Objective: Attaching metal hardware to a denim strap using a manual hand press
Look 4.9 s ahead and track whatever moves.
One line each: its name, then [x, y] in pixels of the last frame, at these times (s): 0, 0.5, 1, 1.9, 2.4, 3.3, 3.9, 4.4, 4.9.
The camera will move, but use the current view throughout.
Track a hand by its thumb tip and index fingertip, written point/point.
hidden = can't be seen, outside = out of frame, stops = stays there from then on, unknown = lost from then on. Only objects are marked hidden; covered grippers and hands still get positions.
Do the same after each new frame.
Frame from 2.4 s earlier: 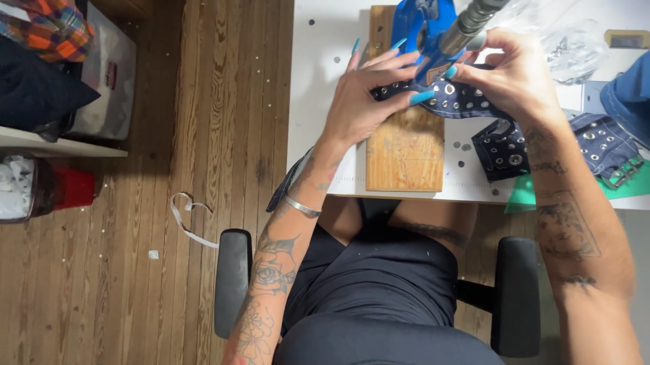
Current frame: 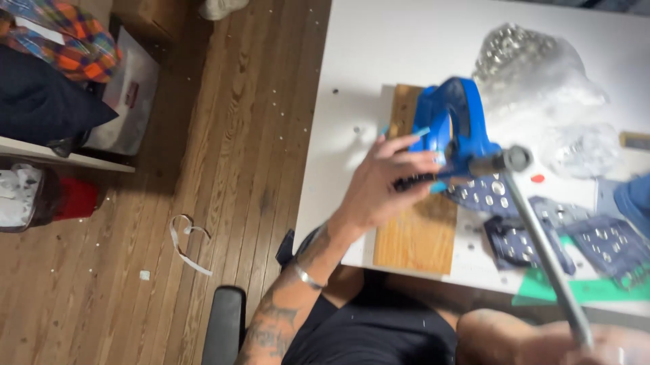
denim strap with metal eyelets: [475, 193] [486, 186] [467, 199] [466, 210] [458, 203] [464, 200] [454, 196] stops
metal lever of the blue hand press: hidden hidden [562, 135] [572, 144] stops
left hand: [433, 187]/[441, 169] [441, 180]/[447, 161] [374, 223]/[376, 190] [369, 211]/[381, 183] [437, 223]/[441, 177] [448, 216]/[441, 178] [413, 203]/[428, 173] [448, 197]/[449, 176] [441, 193]/[447, 177]

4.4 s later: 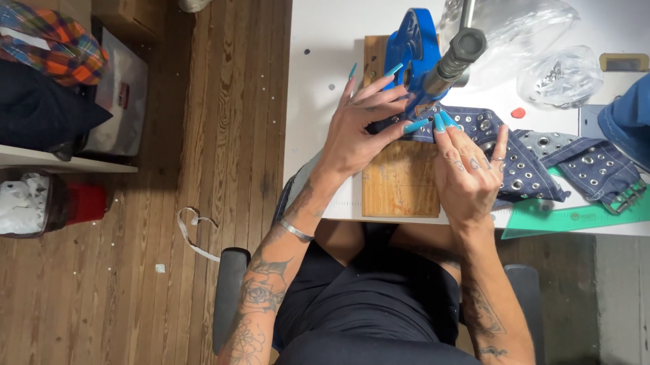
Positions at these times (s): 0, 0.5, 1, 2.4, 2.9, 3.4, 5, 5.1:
denim strap with metal eyelets: [427, 126] [422, 126] [434, 121] [442, 128] [437, 128] [433, 132] [442, 110] [444, 115]
metal lever of the blue hand press: [468, 12] [468, 12] [468, 12] [468, 12] [498, 13] [531, 14] hidden outside
left hand: [414, 126]/[413, 105] [407, 123]/[411, 106] [409, 125]/[409, 106] [405, 124]/[410, 112] [401, 124]/[405, 116] [397, 123]/[404, 112] [399, 117]/[408, 88] [397, 121]/[402, 84]
right hand: [447, 143]/[436, 128] [439, 146]/[429, 130] [454, 140]/[446, 126] [494, 160]/[497, 124] unknown

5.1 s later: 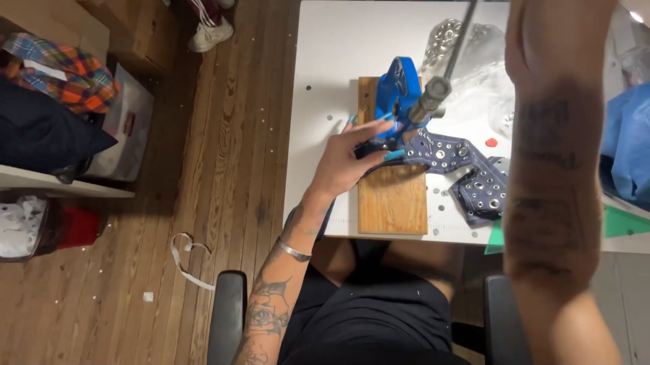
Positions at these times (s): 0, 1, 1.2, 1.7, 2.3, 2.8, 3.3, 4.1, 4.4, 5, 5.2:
denim strap with metal eyelets: [429, 150] [400, 183] [414, 190] [374, 213] [430, 199] [418, 190] [408, 187] stops
metal lever of the blue hand press: [462, 35] [444, 57] stops
large clear plastic bag of eyelets: [469, 59] [469, 59] [469, 59] [469, 59] [469, 59] [469, 59] [469, 68] [477, 70] stops
small silver eyelet: hidden hidden hidden hidden hidden hidden hidden [483, 164] [486, 161] [478, 156] [447, 153]
left hand: [390, 155]/[393, 124] [369, 191]/[357, 179] [352, 196]/[353, 188] [296, 199]/[300, 209] [357, 217]/[354, 204] [347, 179]/[340, 175] [346, 180]/[339, 171] stops
right hand: [553, 18]/outside [415, 198]/[416, 194] [501, 227]/[483, 230] [418, 219]/[411, 208] [466, 183]/[470, 182] [479, 90]/[482, 100] [482, 90]/[483, 101] [491, 172]/[499, 171] [491, 172]/[508, 162] [481, 164]/[487, 151] [442, 164]/[462, 146]

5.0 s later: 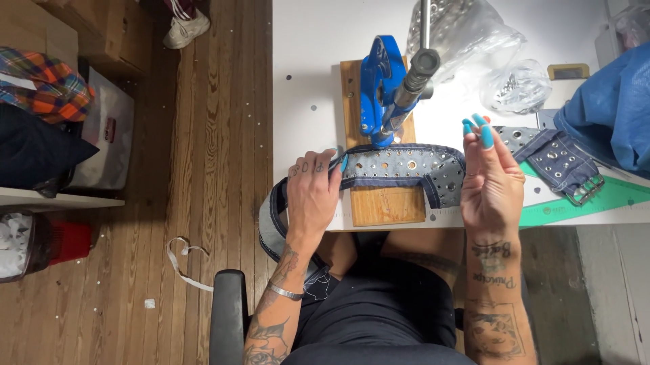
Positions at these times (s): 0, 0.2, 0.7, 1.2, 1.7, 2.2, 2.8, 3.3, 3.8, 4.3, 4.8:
denim strap with metal eyelets: [404, 165] [403, 165] [394, 167] [400, 172] [408, 152] [409, 138] [417, 138] [421, 134] [410, 134] stops
small silver eyelet: [475, 130] [443, 129] [394, 127] hidden hidden hidden hidden hidden hidden hidden hidden
left hand: [340, 163]/[333, 151] [339, 164]/[333, 152] [341, 165]/[334, 154] [339, 169]/[335, 162] [328, 138]/[330, 153] [328, 127]/[328, 143] [330, 130]/[331, 129] [331, 130]/[331, 127] [323, 132]/[328, 129] stops
right hand: [479, 137]/[485, 123] [438, 140]/[458, 120] [389, 138]/[405, 107] [427, 171]/[442, 131] [466, 136]/[467, 134] [462, 113]/[467, 111] [543, 83]/[544, 92] [509, 88]/[533, 88] [514, 82]/[530, 80] [544, 67]/[551, 63] [516, 80]/[526, 90]

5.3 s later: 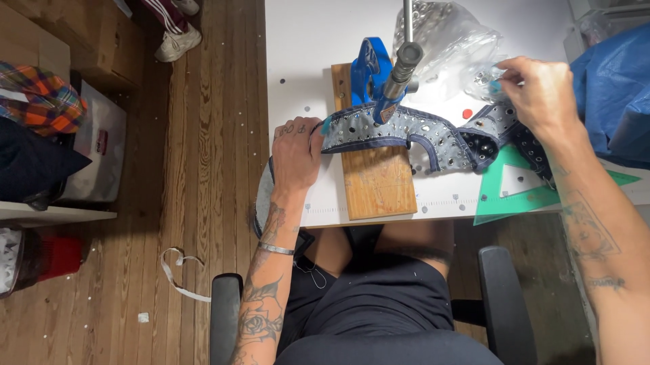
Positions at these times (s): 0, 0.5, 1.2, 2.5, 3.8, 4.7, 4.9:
denim strap with metal eyelets: [398, 127] [370, 127] [365, 126] [371, 128] [374, 125] stops
metal lever of the blue hand press: [408, 20] [408, 20] [408, 20] [408, 20] [408, 20] [437, 55] [449, 69]
small metal washer: [495, 77] [385, 121] [374, 121] hidden hidden hidden hidden
left hand: [318, 128]/[322, 126] [324, 126]/[320, 127] [335, 123]/[330, 100] [351, 102]/[357, 107] [326, 130]/[318, 143] [323, 128]/[309, 141] [323, 128]/[305, 141]
right hand: [503, 79]/[500, 66] [396, 131]/[396, 134] [377, 128]/[379, 122] [370, 124]/[375, 113] [405, 132]/[416, 102] unknown

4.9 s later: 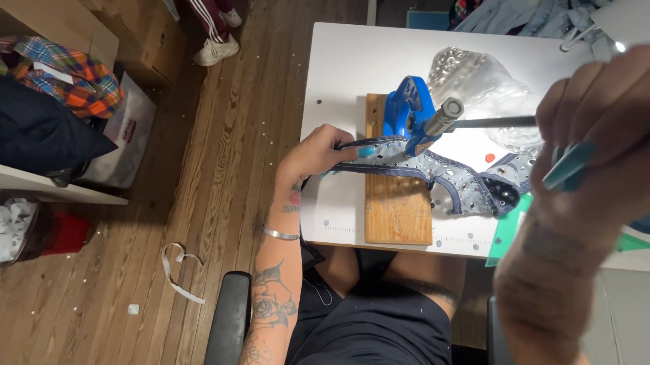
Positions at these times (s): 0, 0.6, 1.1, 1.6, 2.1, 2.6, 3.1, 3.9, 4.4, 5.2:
denim strap with metal eyelets: [411, 160] [419, 156] [425, 159] [425, 160] [450, 190] [450, 187] [443, 185] [443, 184] [428, 185] [423, 185]
metal lever of the blue hand press: [498, 122] [488, 167] [499, 54] [470, 60] stops
large clear plastic bag of eyelets: [475, 81] [475, 81] [475, 81] [475, 81] [475, 81] [481, 85] [473, 85] [499, 93] stops
small silver eyelet: hidden hidden hidden hidden hidden hidden hidden [493, 137] [446, 168] [430, 158]
left hand: [358, 153]/[340, 162] [364, 149]/[343, 158] [368, 147]/[356, 157] [375, 148]/[363, 156] [392, 173]/[389, 176] [394, 180]/[387, 181] [392, 178]/[385, 178] stops
right hand: [622, 89]/[596, 154] [513, 205]/[515, 242] [590, 29]/[617, 23] [437, 190]/[443, 154] [489, 212]/[487, 194] [481, 96]/[465, 92] [492, 74]/[477, 74] [503, 133]/[504, 126] [460, 165]/[461, 157] [435, 165]/[445, 157]

